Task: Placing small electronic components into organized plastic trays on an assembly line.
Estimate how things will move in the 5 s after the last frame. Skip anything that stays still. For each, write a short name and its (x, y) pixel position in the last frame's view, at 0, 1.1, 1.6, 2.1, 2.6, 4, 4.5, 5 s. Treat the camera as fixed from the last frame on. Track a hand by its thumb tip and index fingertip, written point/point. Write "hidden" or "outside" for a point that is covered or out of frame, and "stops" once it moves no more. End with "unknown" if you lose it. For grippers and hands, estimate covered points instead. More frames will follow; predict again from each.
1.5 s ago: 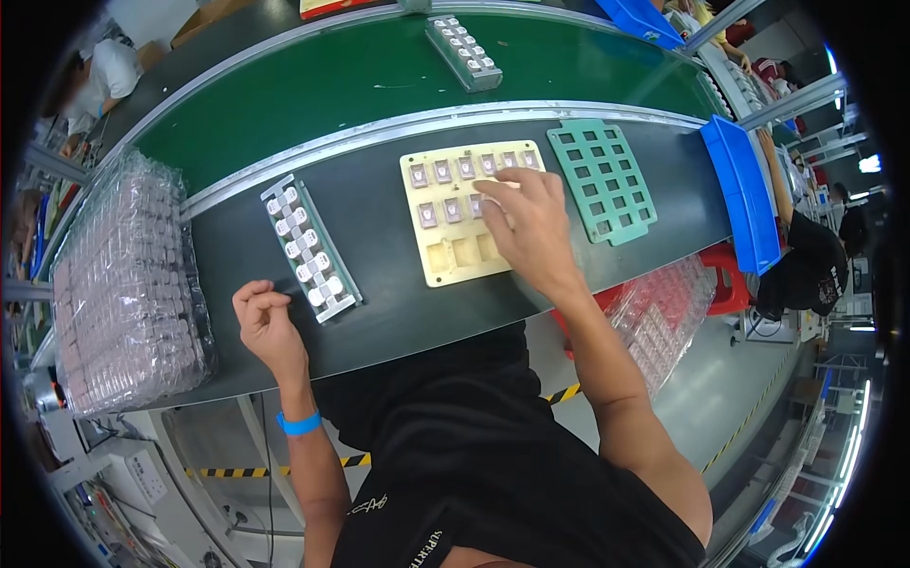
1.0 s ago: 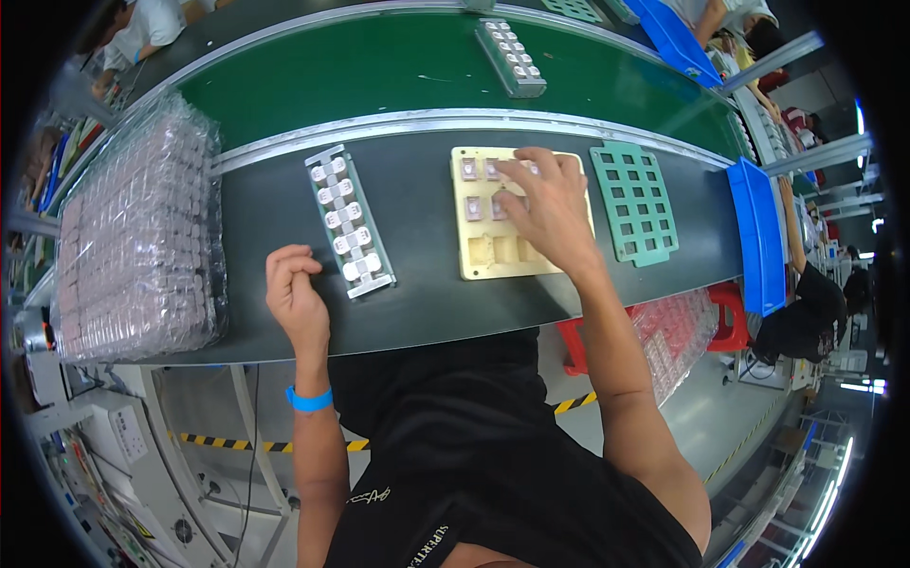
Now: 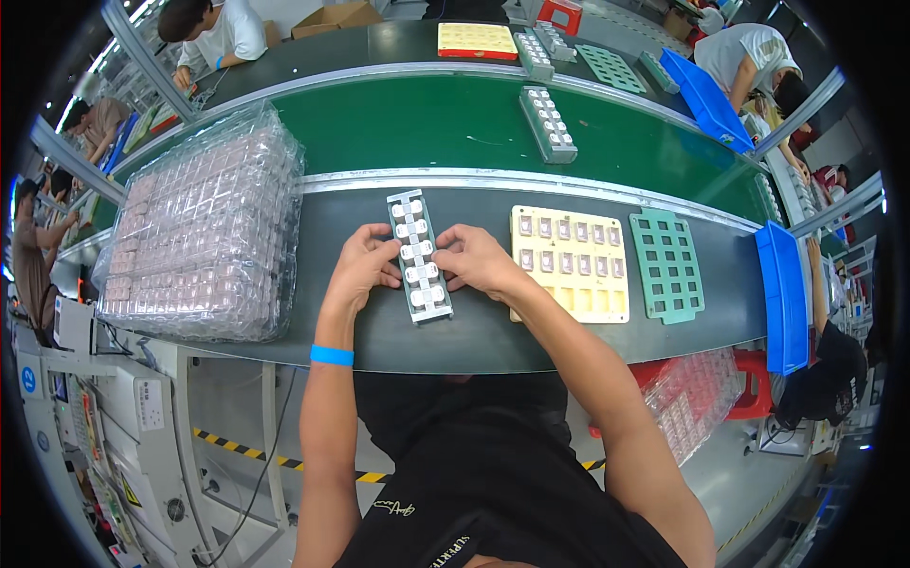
flat green strip: (400, 260) (347, 239) (359, 307) (355, 291) (355, 291) (646, 211) (672, 258) (672, 258)
flat green strip: (438, 253) (357, 245) (434, 190) (463, 259) (355, 316) (645, 206) (674, 256) (674, 256)
small pink component: (418, 298) hidden (386, 318) (386, 316) (309, 292) (288, 301) (370, 288) (375, 293)
left hand: (400, 239)/(392, 230) (349, 253)/(342, 237) (355, 279)/(342, 260) (386, 328)/(379, 305) (314, 294)/(311, 288) (293, 306)/(287, 298) (375, 299)/(371, 275) (387, 301)/(369, 275)
right hand: (429, 256)/(436, 248) (376, 291)/(365, 250) (449, 241)/(450, 202) (472, 298)/(475, 257) (381, 362)/(367, 329) (646, 248)/(656, 219) (572, 263)/(570, 241) (429, 291)/(441, 284)

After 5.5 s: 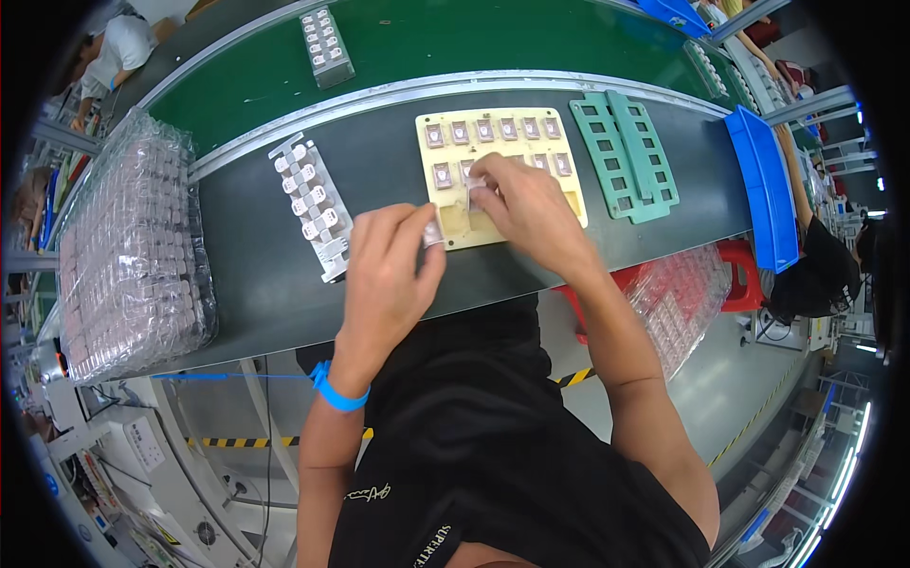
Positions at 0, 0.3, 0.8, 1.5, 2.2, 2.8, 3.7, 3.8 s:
small pink component: (431, 233) (453, 222) (452, 212) (448, 214) (456, 218) stops
small pink component: (476, 187) (478, 216) (481, 209) (477, 210) (473, 213) (487, 219) stops
small pink component: (310, 229) (310, 229) (310, 229) (310, 229) (310, 229) (298, 229) (508, 204) (511, 205)
small pink component: (330, 217) (330, 217) (330, 217) (330, 217) (330, 217) (332, 216) (533, 207) (533, 208)
left hand: (430, 244)/(431, 209) (449, 235)/(451, 213) (449, 231)/(452, 225) (444, 241)/(447, 225) (310, 251)/(307, 229) (299, 232)/(293, 222) (486, 200)/(493, 190) (493, 200)/(499, 192)
right hand: (477, 191)/(477, 182) (477, 205)/(479, 202) (478, 200)/(477, 195) (476, 208)/(473, 197) (473, 221)/(470, 194) (341, 209)/(349, 195) (533, 203)/(535, 194) (532, 202)/(536, 192)

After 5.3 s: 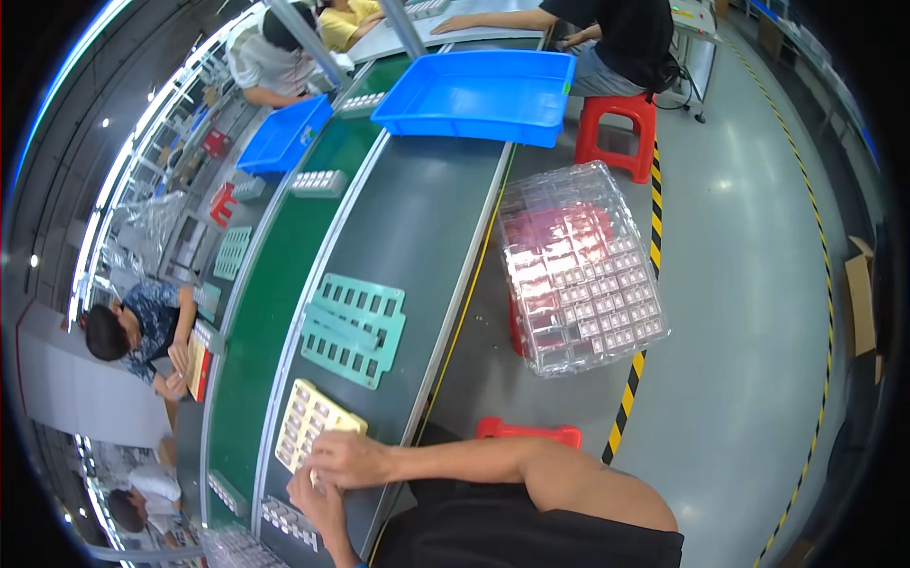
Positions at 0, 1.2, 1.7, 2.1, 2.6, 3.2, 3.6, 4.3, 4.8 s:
small pink component: (290, 525) (290, 525) (290, 525) (299, 518) (292, 535) (315, 508) (311, 508) (311, 505) (341, 394)
small pink component: (288, 516) (288, 516) (288, 516) (296, 511) (287, 505) (309, 489) (310, 497) (316, 490) (354, 370)
left hand: (329, 476)/(313, 462) (327, 491)/(304, 474) (311, 544)/(300, 537) (302, 519)/(299, 515) (287, 539)/(284, 533) (306, 511)/(306, 499) (305, 513)/(304, 500) (312, 511)/(307, 497) (301, 556)/(294, 547)
right hand: (324, 474)/(318, 467) (330, 531)/(319, 527) (311, 516)/(308, 510) (300, 517)/(299, 504) (277, 499)/(281, 502) (307, 498)/(294, 488) (308, 506)/(305, 495) (311, 500)/(315, 493) (339, 389)/(348, 382)

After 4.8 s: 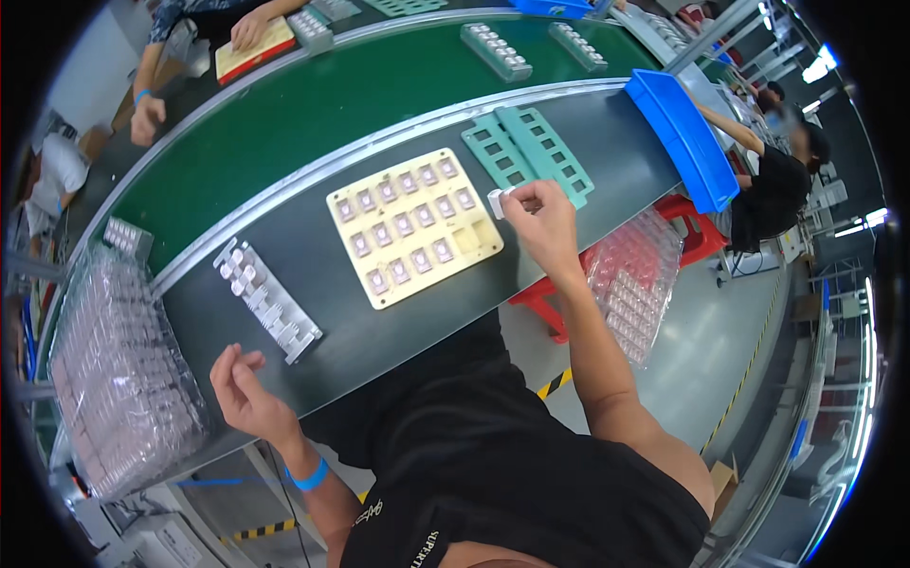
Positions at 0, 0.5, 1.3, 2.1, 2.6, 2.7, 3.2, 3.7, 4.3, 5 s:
green cover plate with cutouts: (526, 156) (526, 156) (526, 156) (526, 156) (526, 156) (526, 156) (526, 156) (526, 156) (543, 202) (597, 175)
flat green strip: (532, 148) (532, 148) (532, 148) (532, 148) (532, 148) (532, 148) (542, 147) (580, 120) stops
flat green strip: (533, 146) (533, 146) (533, 146) (533, 146) (533, 146) (533, 146) (545, 144) (581, 118) stops
small pink component: (496, 206) (462, 244) stops
small pink component: (508, 197) (485, 238) stops
left hand: (236, 363)/(233, 344) (249, 357)/(246, 341) (251, 356)/(246, 339) (250, 355)/(245, 338) (250, 357)/(246, 341) (249, 358)/(245, 342) (247, 359)/(242, 343) (247, 361)/(243, 344) (251, 365)/(246, 348) (313, 364)/(314, 346)
right hand: (501, 201)/(507, 202) (477, 236)/(491, 234) (480, 249)/(469, 226) (490, 248)/(478, 224) (491, 229)/(486, 206) (508, 200)/(510, 181) (556, 165)/(567, 156) (579, 136)/(590, 127) (561, 266)/(567, 243) (670, 169)/(650, 174)

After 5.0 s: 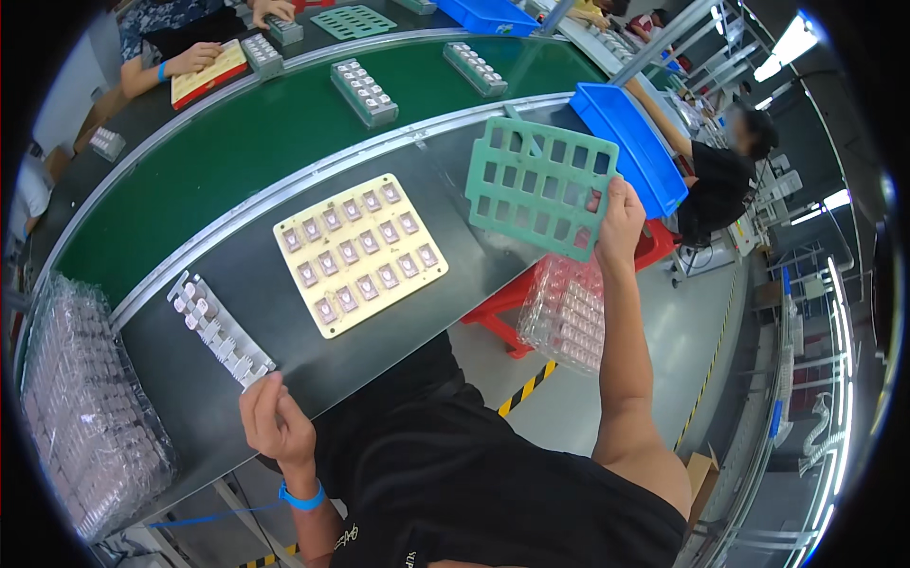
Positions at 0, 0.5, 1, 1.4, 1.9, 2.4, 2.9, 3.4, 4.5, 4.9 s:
green cover plate with cutouts: (542, 189) (400, 258) (355, 253) (350, 251) (347, 250) (347, 253) (350, 254) (349, 255) (362, 245) (361, 248)
left hand: (270, 392)/(270, 374) (327, 354)/(316, 319) (309, 323)/(293, 290) (309, 323)/(293, 294) (309, 323)/(294, 295) (306, 323)/(293, 294) (307, 323)/(290, 294) (311, 324)/(299, 299) (358, 262)/(348, 257) (345, 269)/(340, 255)
right hand: (616, 177)/(596, 183) (508, 190)/(485, 215) (439, 177)/(423, 183) (438, 181)/(419, 182) (440, 180)/(420, 181) (431, 182)/(419, 181) (421, 189)/(419, 181) (415, 191)/(421, 179) (432, 191)/(425, 181) (422, 207)/(424, 190)

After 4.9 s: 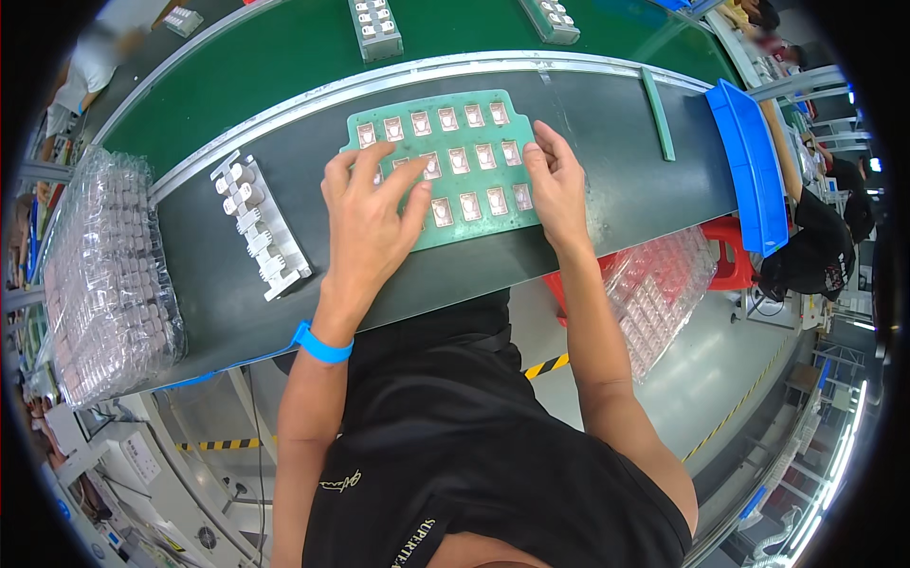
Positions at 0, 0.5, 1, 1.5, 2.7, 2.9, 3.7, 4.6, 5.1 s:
pale yellow slotted tray: hidden hidden hidden hidden (211, 88) (203, 97) hidden (150, 131) (150, 131)
green cover plate with cutouts: (444, 168) (438, 174) (442, 170) (443, 172) (199, 75) (191, 81) (174, 91) (144, 116) (144, 116)
metal component holder: (260, 224) (260, 224) (260, 224) (260, 224) (260, 224) (260, 224) (260, 224) (260, 221) (376, 158)
small pink component: (441, 213) (441, 213) (415, 218) (425, 219) hidden hidden hidden hidden hidden
small pink component: (469, 207) (469, 207) (443, 213) (454, 213) hidden hidden hidden hidden hidden
small pink component: (496, 202) (496, 202) (472, 206) (480, 208) hidden hidden hidden hidden hidden
small pink component: (522, 197) (522, 197) (501, 201) (509, 201) hidden hidden hidden hidden hidden
left hand: (419, 186)/(417, 169) (369, 228)/(348, 189) (365, 220)/(350, 191) (368, 220)/(347, 193) (257, 295)/(240, 279) (258, 298)/(242, 281) (251, 288)/(231, 277) (259, 256)/(254, 227) (385, 216)/(373, 180)
right hand: (525, 143)/(531, 126) (537, 155)/(536, 146) (530, 154)/(516, 163) (535, 165)/(517, 154) (227, 51)/(231, 52) (218, 55)/(225, 57) (140, 105)/(151, 128) (278, 184)/(294, 158) (424, 181)/(422, 148)

